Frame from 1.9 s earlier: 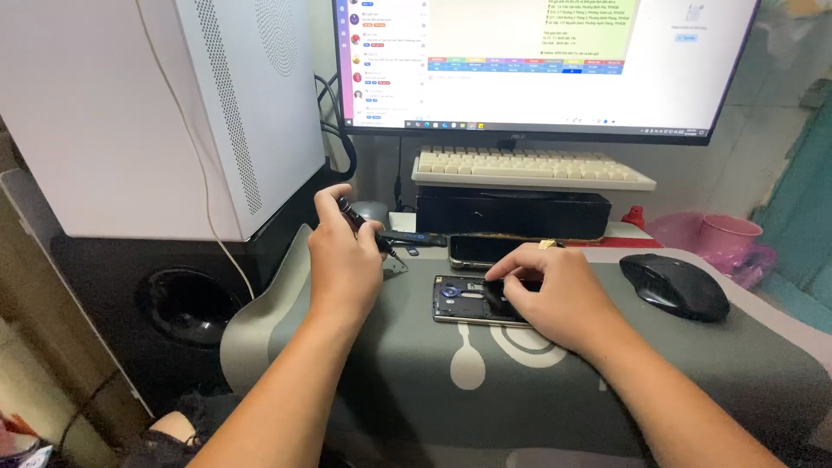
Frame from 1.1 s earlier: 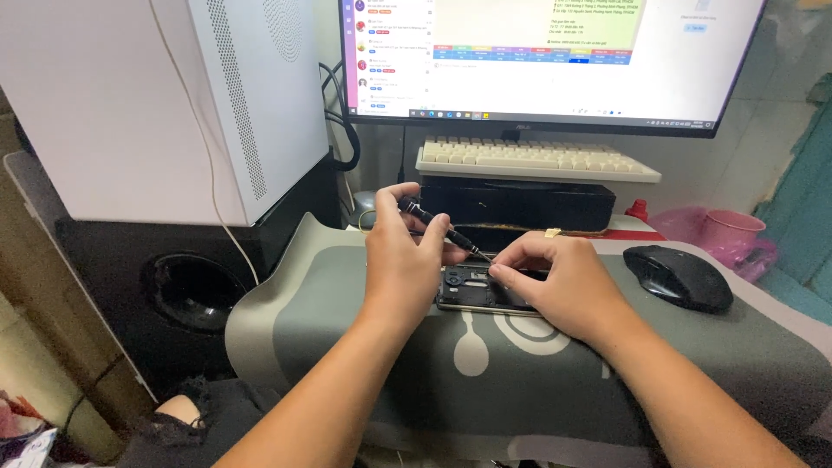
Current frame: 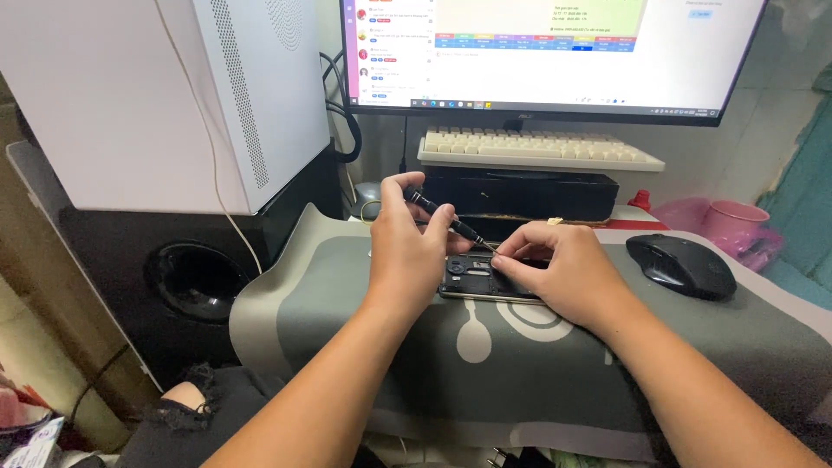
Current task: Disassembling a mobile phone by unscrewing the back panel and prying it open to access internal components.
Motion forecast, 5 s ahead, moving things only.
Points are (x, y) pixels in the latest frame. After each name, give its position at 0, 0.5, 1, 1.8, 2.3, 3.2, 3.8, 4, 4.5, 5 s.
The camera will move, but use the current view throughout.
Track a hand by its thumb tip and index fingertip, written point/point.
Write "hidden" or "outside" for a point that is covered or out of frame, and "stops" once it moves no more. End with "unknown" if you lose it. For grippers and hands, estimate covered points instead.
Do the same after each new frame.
black precision screwdriver: (450, 221) (452, 220) (435, 202) (429, 203) (428, 203) (442, 227) (445, 229) stops
left hand: (440, 210)/(417, 180) (447, 211)/(425, 176) (440, 199)/(415, 152) (440, 211)/(426, 156) (441, 211)/(427, 156) (449, 207)/(444, 162) (444, 199)/(451, 162) (446, 202)/(451, 163) (455, 204)/(454, 164) (458, 207)/(458, 165)

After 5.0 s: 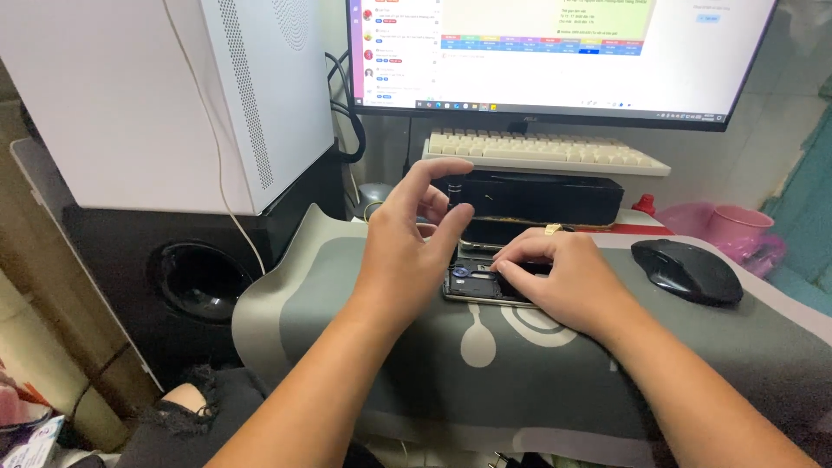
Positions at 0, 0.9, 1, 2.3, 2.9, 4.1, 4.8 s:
black precision screwdriver: (455, 234) (395, 207) (378, 204) (449, 228) (452, 227) (495, 229) (498, 227)
left hand: (463, 210)/(465, 168) (391, 191)/(376, 146) (367, 188)/(355, 151) (436, 214)/(422, 190) (442, 216)/(430, 183) (486, 220)/(507, 174) (503, 219)/(514, 179)
right hand: (500, 267)/(494, 271) (499, 266)/(494, 268) (500, 265)/(495, 268) (498, 267)/(495, 263) (502, 269)/(498, 267) (528, 264)/(501, 263) (531, 268)/(501, 273)

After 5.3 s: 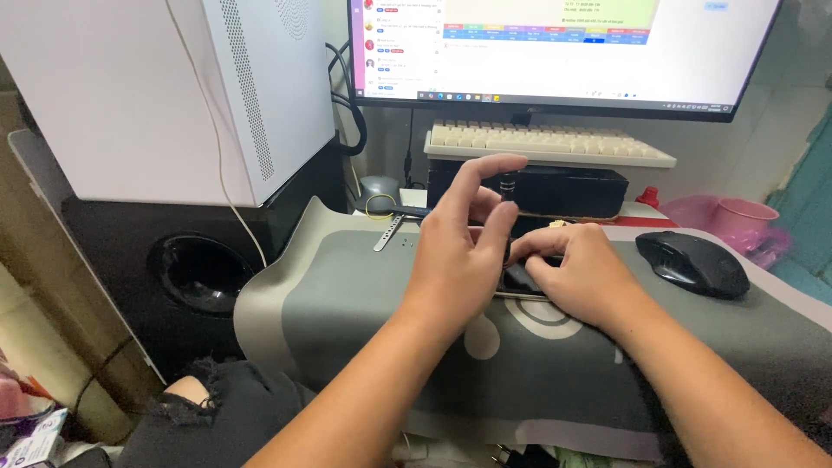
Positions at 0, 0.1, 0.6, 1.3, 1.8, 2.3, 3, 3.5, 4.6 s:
black precision screwdriver: (506, 218) (505, 222) (502, 222) (509, 224) (422, 194) (422, 214) (368, 195) (368, 201) (428, 210)
phone with back cover removed: (514, 277) (513, 277) (513, 276) (513, 276) (515, 274) (515, 283) (532, 312) (520, 291) (514, 287)
left hand: (505, 207)/(523, 168) (495, 205)/(523, 164) (495, 202)/(516, 165) (496, 208)/(528, 164) (418, 177)/(408, 133) (425, 206)/(422, 158) (362, 188)/(350, 151) (367, 197)/(352, 162) (419, 203)/(399, 165)
right hand: (536, 260)/(506, 265) (536, 261)/(506, 263) (536, 262)/(505, 265) (538, 261)/(506, 263) (529, 256)/(516, 249) (507, 304)/(524, 257) (534, 281)/(574, 263) (467, 307)/(469, 262) (477, 250)/(481, 243)

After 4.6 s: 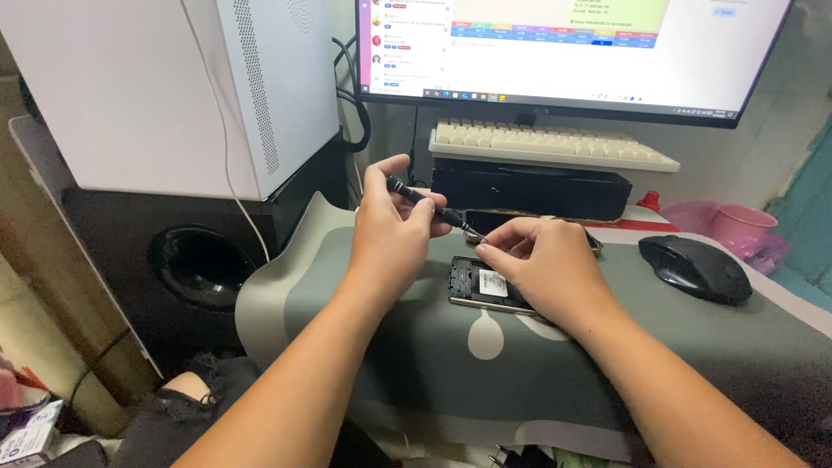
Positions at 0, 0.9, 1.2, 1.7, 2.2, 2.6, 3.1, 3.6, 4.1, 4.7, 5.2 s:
black precision screwdriver: (434, 209) (431, 197) (438, 205) (448, 203) (459, 204) (453, 205) (457, 207) (458, 208) (381, 193) (396, 188) (432, 206)
left hand: (426, 203)/(406, 163) (429, 188)/(404, 136) (440, 192)/(422, 146) (451, 193)/(447, 144) (460, 183)/(471, 142) (456, 179)/(466, 143) (464, 185)/(474, 149) (462, 187)/(469, 147) (372, 176)/(362, 140) (393, 175)/(375, 143) (429, 186)/(405, 155)
right hand: (483, 251)/(487, 244) (487, 261)/(483, 250) (487, 263)/(481, 253) (488, 264)/(479, 253) (490, 264)/(479, 255) (489, 263)/(478, 254) (490, 261)/(477, 253) (493, 262)/(479, 255) (489, 255)/(463, 253) (483, 258)/(475, 247) (474, 261)/(476, 252)

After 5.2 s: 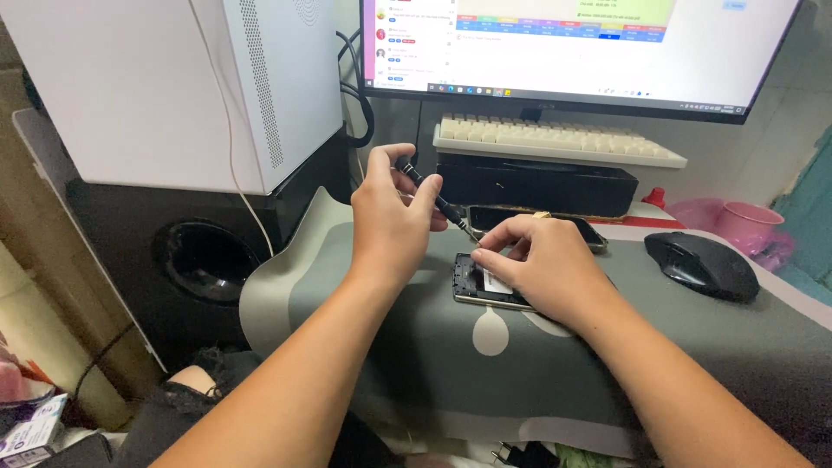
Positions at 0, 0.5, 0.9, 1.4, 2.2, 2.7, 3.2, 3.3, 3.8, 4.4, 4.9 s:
black precision screwdriver: (437, 200) (441, 201) (443, 200) (446, 200) (457, 223) (464, 220) (463, 223) (462, 227) (385, 195) (402, 197) (432, 207)
left hand: (434, 181)/(410, 149) (436, 182)/(414, 150) (440, 181)/(421, 148) (456, 189)/(445, 142) (465, 203)/(468, 155) (457, 187)/(479, 152) (467, 190)/(480, 159) (477, 199)/(480, 160) (375, 177)/(364, 145) (392, 180)/(374, 154) (420, 191)/(404, 160)

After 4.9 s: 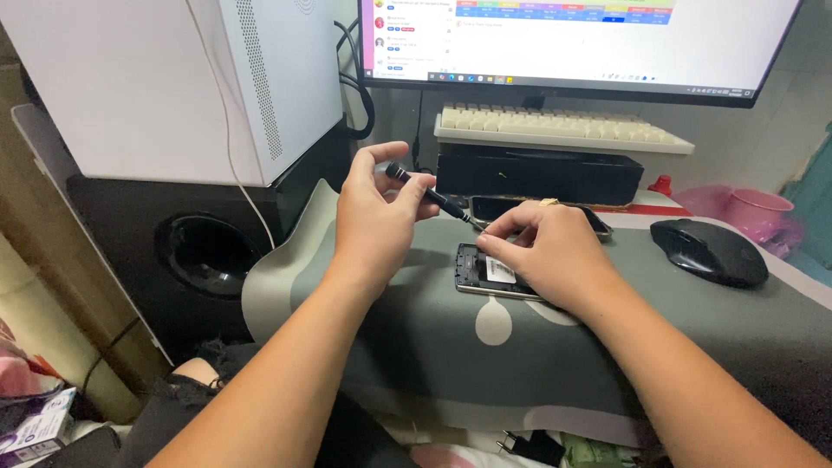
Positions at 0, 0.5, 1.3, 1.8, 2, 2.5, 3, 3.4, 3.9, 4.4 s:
black precision screwdriver: (433, 196) (433, 197) (445, 192) (467, 198) (483, 195) stops
left hand: (420, 180)/(404, 150) (420, 181)/(404, 151) (442, 165)/(422, 128) (472, 172)/(463, 137) (492, 168)/(490, 132) (491, 176)/(493, 131) (490, 176)/(495, 134) (471, 173)/(496, 131) (468, 172)/(493, 132) (475, 175)/(497, 132)
right hand: (484, 240)/(486, 235) (488, 242)/(486, 238) (497, 247)/(488, 239) (500, 251)/(485, 248) stops

